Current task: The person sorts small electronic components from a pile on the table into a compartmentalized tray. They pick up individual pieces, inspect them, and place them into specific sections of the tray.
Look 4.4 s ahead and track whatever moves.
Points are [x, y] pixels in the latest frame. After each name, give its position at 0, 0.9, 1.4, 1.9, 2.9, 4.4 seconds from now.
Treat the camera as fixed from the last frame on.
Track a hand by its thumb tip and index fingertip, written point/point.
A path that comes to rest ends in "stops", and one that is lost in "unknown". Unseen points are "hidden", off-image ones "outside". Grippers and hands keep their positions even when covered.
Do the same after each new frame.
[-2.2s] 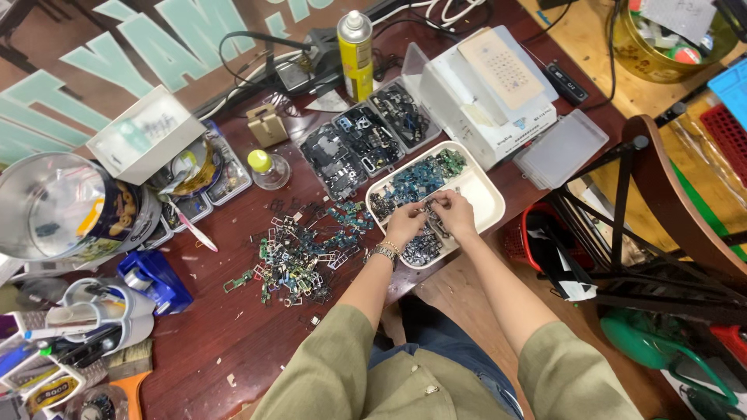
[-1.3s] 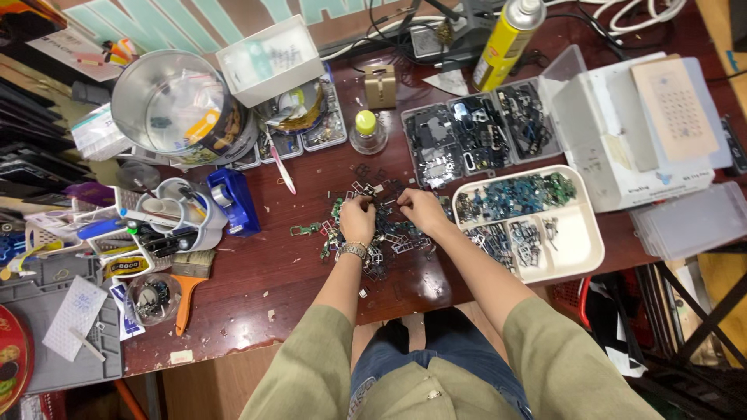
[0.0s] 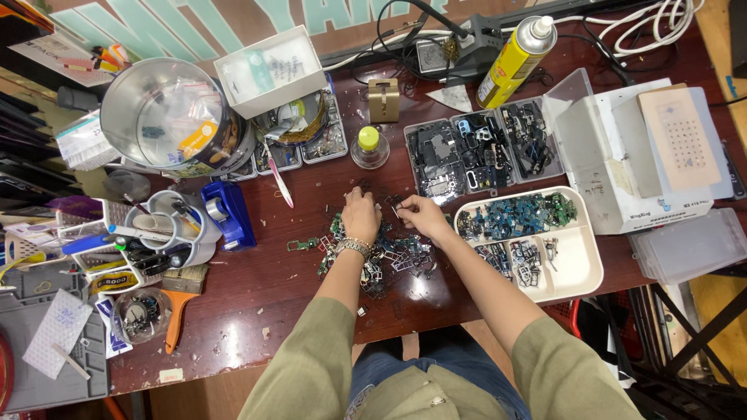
small dark SIM tray: [397, 208] [435, 216] [462, 224] [527, 244] [524, 231] hidden
left hand: [377, 208]/[371, 201] [427, 218]/[427, 212] [457, 223]/[457, 220] [512, 245]/[511, 245] [518, 234]/[518, 229] [359, 227]/[357, 219]
right hand: [400, 212]/[399, 210] [442, 217]/[438, 213] [466, 227]/[464, 224] [535, 250]/[534, 245] [533, 233]/[534, 227] [389, 220]/[389, 212]

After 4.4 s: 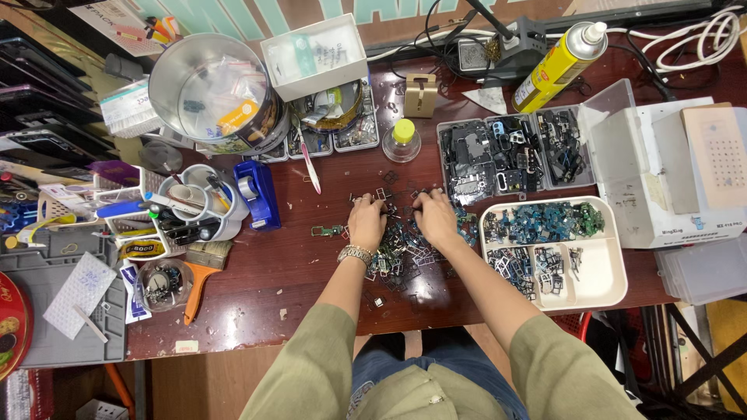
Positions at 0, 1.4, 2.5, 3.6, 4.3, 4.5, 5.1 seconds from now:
small dark metal frame: hidden [407, 206] [511, 245] [592, 257] hidden hidden hidden
left hand: [386, 217]/[385, 209] [399, 209]/[400, 207] [507, 247]/[505, 245] [564, 267]/[562, 266] [435, 218]/[439, 218] [381, 217]/[380, 215] [326, 238]/[320, 228]
right hand: [416, 213]/[417, 205] [411, 206]/[409, 205] [518, 251]/[515, 248] [595, 265]/[600, 262] [455, 224]/[455, 221] [415, 229]/[417, 223] [372, 248]/[377, 228]

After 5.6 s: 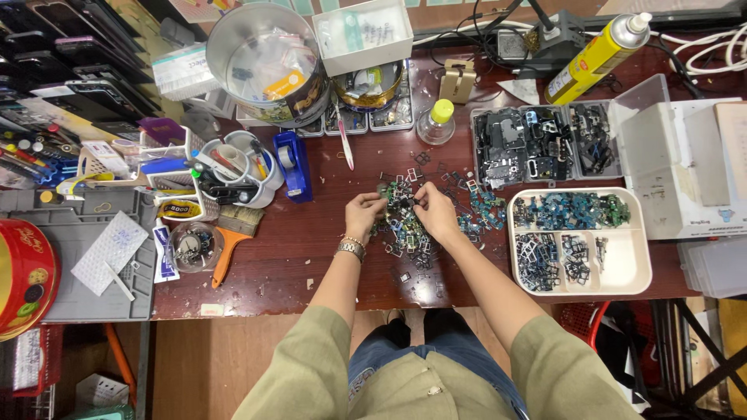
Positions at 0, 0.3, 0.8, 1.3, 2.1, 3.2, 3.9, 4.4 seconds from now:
green circuit board strip: [382, 197] [399, 197] [412, 200] [419, 200] [516, 192] [580, 180] hidden hidden
silver SIM card tray: hidden [427, 193] [427, 200] [446, 204] [534, 183] hidden hidden hidden
left hand: [386, 200]/[380, 195] [401, 197]/[400, 195] [422, 202]/[414, 199] [429, 200]/[421, 199] [520, 190]/[518, 186] [581, 183]/[579, 177] [570, 193]/[571, 193] [446, 193]/[443, 190]
right hand: [415, 207]/[420, 197] [430, 196]/[434, 191] [429, 213]/[436, 202] [448, 216]/[449, 209] [535, 195]/[533, 191] [595, 187]/[591, 179] [604, 197]/[608, 189] [484, 204]/[484, 196]

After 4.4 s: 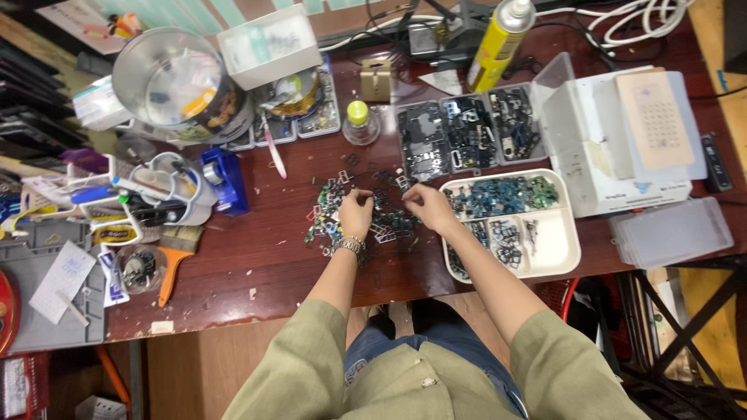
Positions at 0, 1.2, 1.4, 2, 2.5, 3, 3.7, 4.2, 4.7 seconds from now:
small blue circuit board: hidden hidden [400, 225] [415, 206] [517, 192] hidden hidden hidden hidden
left hand: [370, 197]/[369, 194] [360, 212]/[361, 211] [362, 213]/[364, 212] [409, 202]/[410, 199] [477, 195]/[476, 190] [463, 191]/[464, 188] [357, 198]/[358, 195] [352, 199]/[354, 195] [354, 204]/[356, 202]
right hand: [407, 204]/[406, 196] [400, 219]/[400, 209] [404, 234]/[404, 222] [418, 211]/[422, 205] [506, 203]/[520, 188] [481, 193]/[483, 185] [391, 213]/[397, 195] [377, 224]/[377, 202] [383, 221]/[383, 204]

